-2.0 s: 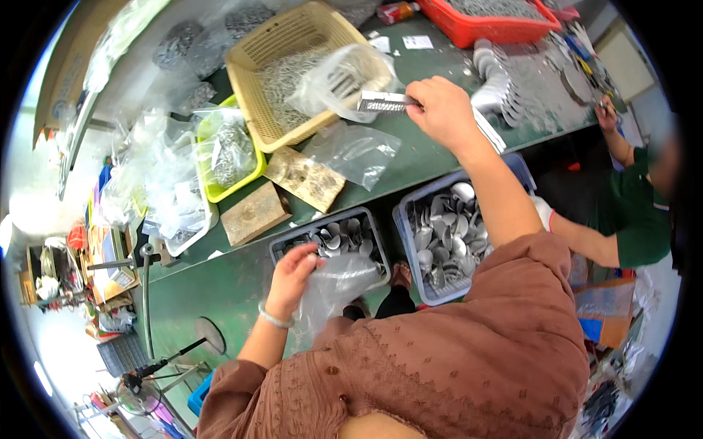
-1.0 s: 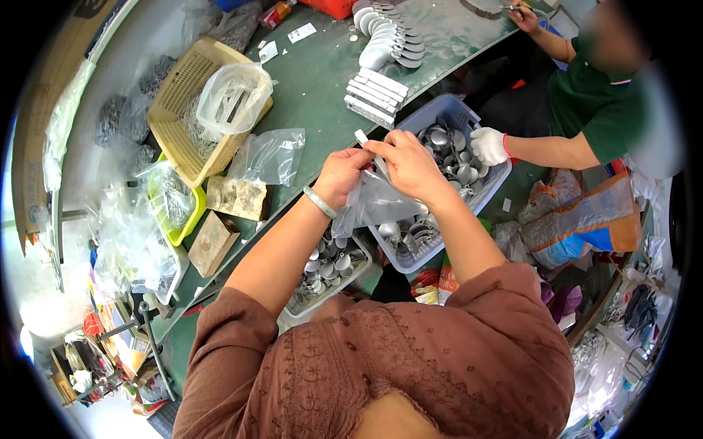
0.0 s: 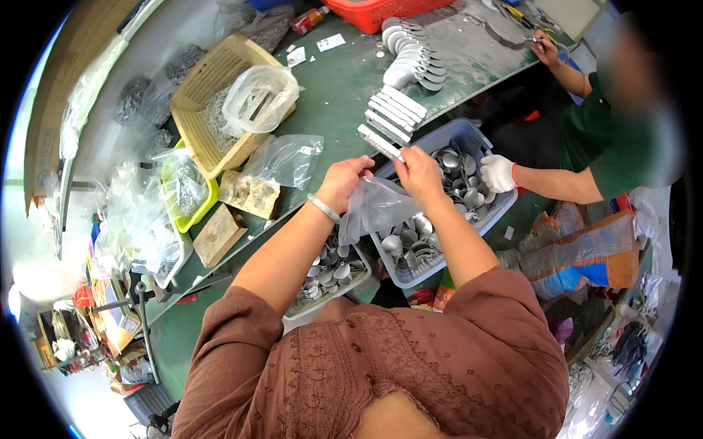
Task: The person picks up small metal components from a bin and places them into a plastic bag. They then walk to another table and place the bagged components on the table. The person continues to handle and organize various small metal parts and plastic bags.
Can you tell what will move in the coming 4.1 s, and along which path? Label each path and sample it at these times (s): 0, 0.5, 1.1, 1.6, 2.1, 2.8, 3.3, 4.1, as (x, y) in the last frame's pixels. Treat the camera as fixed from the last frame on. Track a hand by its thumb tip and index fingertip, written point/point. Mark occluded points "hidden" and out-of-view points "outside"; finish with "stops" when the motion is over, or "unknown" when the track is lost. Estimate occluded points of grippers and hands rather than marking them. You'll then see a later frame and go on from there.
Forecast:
clear plastic bag: (373, 209) (345, 226) (325, 247) (283, 171) (255, 124) (151, 305) (247, 422) outside
clear plastic bag with metal frames: (260, 99) (260, 99) (260, 99) (260, 99) (252, 87) (111, 272) (220, 419) outside
rectangular metal frame: (381, 144) (374, 136) (380, 128) (376, 125) (385, 118) hidden hidden hidden
stack of rectangular metal frames: (395, 114) (395, 114) (388, 111) (383, 109) (393, 107) (385, 172) (281, 270) (203, 388)
left hand: (366, 159)/(372, 166) (328, 185)/(335, 187) (305, 206)/(313, 206) (256, 132)/(265, 141) (224, 107)/(231, 109) (107, 298)/(105, 293) (228, 428)/(233, 426) outside
right hand: (398, 161)/(402, 157) (398, 147)/(403, 110) (397, 134)/(395, 86) (396, 130)/(383, 90) (400, 121)/(396, 84) (398, 174)/(374, 145) (302, 264)/(281, 252) (208, 382)/(203, 380)

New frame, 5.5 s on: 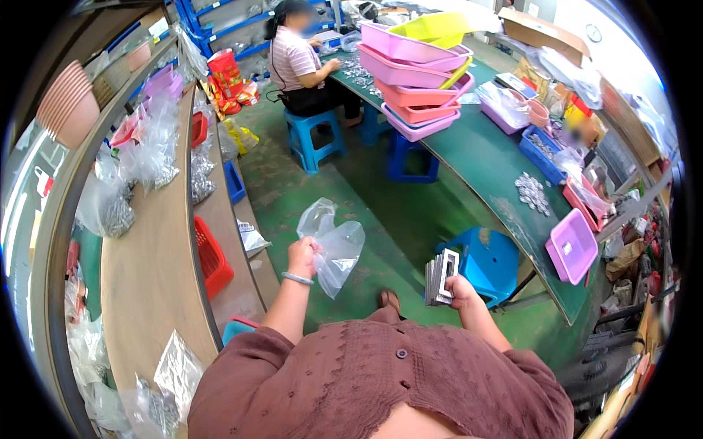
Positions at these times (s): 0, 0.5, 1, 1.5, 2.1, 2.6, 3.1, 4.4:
clear plastic bag: (341, 255) (265, 211) (252, 161) (244, 132) (237, 128) (240, 124) (240, 134) (247, 132)
clear plastic bag with metal frames: (320, 223) (259, 188) (252, 143) (248, 120) (245, 122) (249, 120) (247, 129) (253, 127)
stack of rectangular metal frames: (442, 277) (370, 159) (356, 111) (371, 82) (374, 85) (377, 84) stops
left hand: (309, 241)/(312, 243) (238, 196)/(245, 200) (234, 154)/(238, 158) (230, 124)/(232, 127) (223, 123)/(226, 126) (226, 120)/(228, 123) (225, 130)/(227, 132) (232, 128)/(233, 132)
right hand: (442, 287)/(433, 270) (374, 166)/(365, 159) (358, 115)/(355, 113) (369, 84)/(371, 83) (374, 91)/(386, 82) (371, 91)/(379, 86) (376, 91)/(382, 89) (378, 99)/(383, 98)

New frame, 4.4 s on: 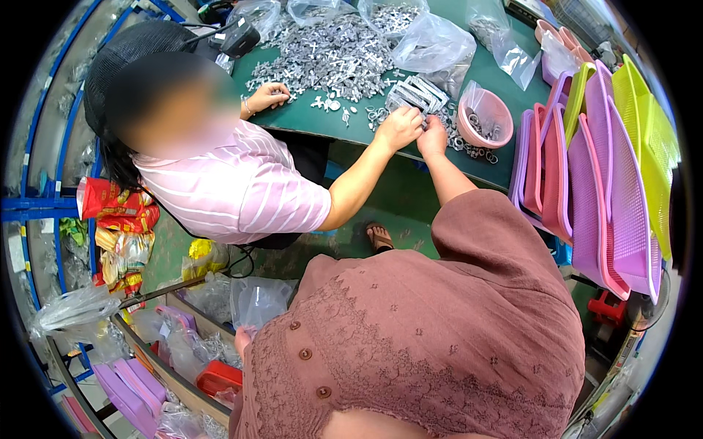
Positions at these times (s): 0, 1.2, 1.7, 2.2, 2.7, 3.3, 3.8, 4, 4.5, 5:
clear plastic bag: (259, 305) (261, 302) (289, 286) (336, 293) (399, 305) (409, 306) (404, 305) (409, 303) (421, 301) (417, 295)
clear plastic bag with metal frames: (258, 293) (259, 289) (277, 270) (317, 275) (409, 278) (428, 264) (418, 255) (422, 257) stops
left hand: (242, 326)/(249, 326) (246, 321)/(252, 323) (276, 298)/(278, 300) (316, 297)/(319, 301) (389, 292)/(390, 300) (425, 273)/(421, 283) (421, 271)/(418, 280) (425, 269)/(422, 278) (436, 274)/(432, 283) (424, 266)/(422, 276)
right hand: (421, 127)/(426, 119) (427, 158)/(435, 145) (444, 234)/(446, 224) (448, 258)/(449, 250) (445, 281)/(438, 274) (434, 270)/(422, 259) (404, 266)/(401, 258) (409, 271)/(406, 263) (421, 255)/(423, 254) (421, 261)/(421, 254)

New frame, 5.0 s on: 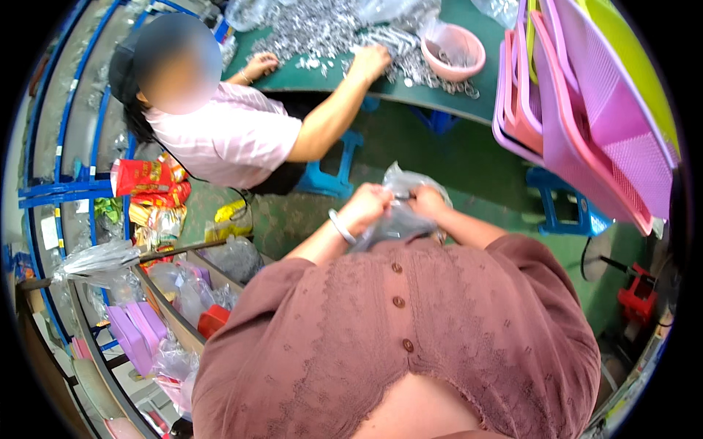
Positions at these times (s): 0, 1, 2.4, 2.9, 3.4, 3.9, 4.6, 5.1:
clear plastic bag: (387, 228) (374, 233) (378, 204) (370, 195) (361, 196) (358, 183) (358, 180) (364, 191)
clear plastic bag with metal frames: (406, 195) (384, 192) (383, 169) (383, 164) (377, 158) (377, 147) (377, 152) (385, 153)
rectangular metal frame: (402, 196) (420, 154) hidden hidden hidden hidden hidden hidden
left hand: (394, 197)/(391, 208) (361, 204)/(362, 213) (359, 172)/(362, 178) (357, 162)/(358, 169) (351, 158)/(353, 164) (352, 152)/(353, 158) (353, 150)/(357, 151) (357, 157)/(357, 152)
right hand: (407, 204)/(409, 199) (441, 152)/(434, 144) (419, 139)/(426, 140) (410, 145)/(413, 144) (410, 130)/(410, 130) (407, 123)/(407, 122) (400, 122)/(401, 123) (411, 125)/(411, 125)

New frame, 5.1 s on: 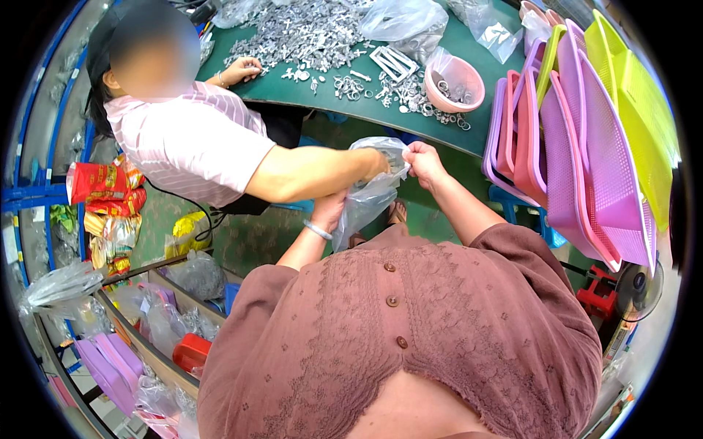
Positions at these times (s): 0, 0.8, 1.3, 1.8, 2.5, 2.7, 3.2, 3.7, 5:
clear plastic bag: (354, 219) (354, 219) (353, 216) (351, 217) (347, 214) (347, 217) (350, 223) (357, 236) (156, 265)
clear plastic bag with metal frames: (376, 181) (372, 181) (370, 178) (370, 176) (367, 178) (367, 182) (373, 186) (374, 197) (151, 239)
left hand: (347, 185)/(347, 178) (347, 192)/(346, 195) (345, 188)/(344, 193) (343, 184)/(343, 188) (335, 178)/(338, 180) (337, 181)/(340, 178) (343, 187)/(346, 185) (349, 206)/(349, 213) (135, 259)/(139, 259)
right hand: (403, 153)/(404, 154) (399, 167)/(399, 167) (397, 165)/(397, 164) (397, 161)/(399, 162) (390, 156)/(391, 156) (391, 157)/(392, 157) (399, 160)/(400, 160) (401, 178)/(402, 176) (160, 216)/(158, 215)

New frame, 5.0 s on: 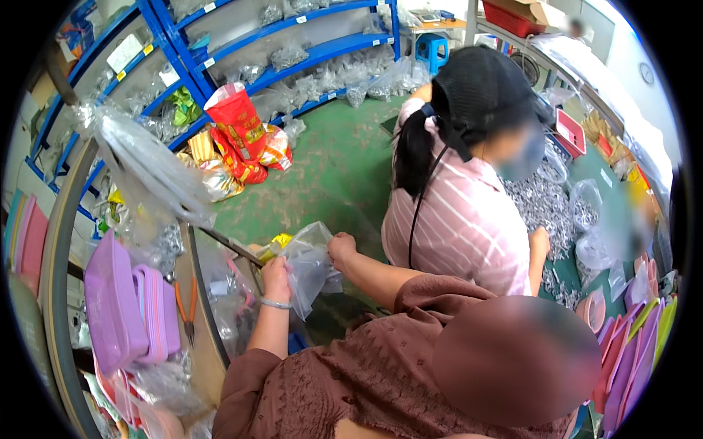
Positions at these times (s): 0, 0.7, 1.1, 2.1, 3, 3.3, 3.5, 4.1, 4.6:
clear plastic bag: (304, 285) (297, 164) (307, 105) (385, 46) (407, 47) (397, 63) (412, 62) (459, 63) (474, 75)
clear plastic bag with metal frames: (311, 255) (309, 153) (325, 105) (402, 47) (440, 44) (444, 42) (443, 44) (426, 53) (423, 56)
left hand: (283, 257)/(287, 260) (293, 138)/(294, 140) (319, 88)/(317, 90) (395, 42)/(394, 43) (411, 43)/(408, 46) (392, 59)/(391, 60) (400, 55)/(401, 58) (449, 61)/(451, 65) (470, 76)/(472, 80)
right hand: (332, 241)/(331, 239) (320, 147)/(332, 146) (335, 109)/(341, 108) (407, 46)/(408, 50) (444, 43)/(444, 45) (448, 42)/(448, 43) (447, 44)/(448, 46) (431, 51)/(430, 51) (421, 51)/(422, 52)

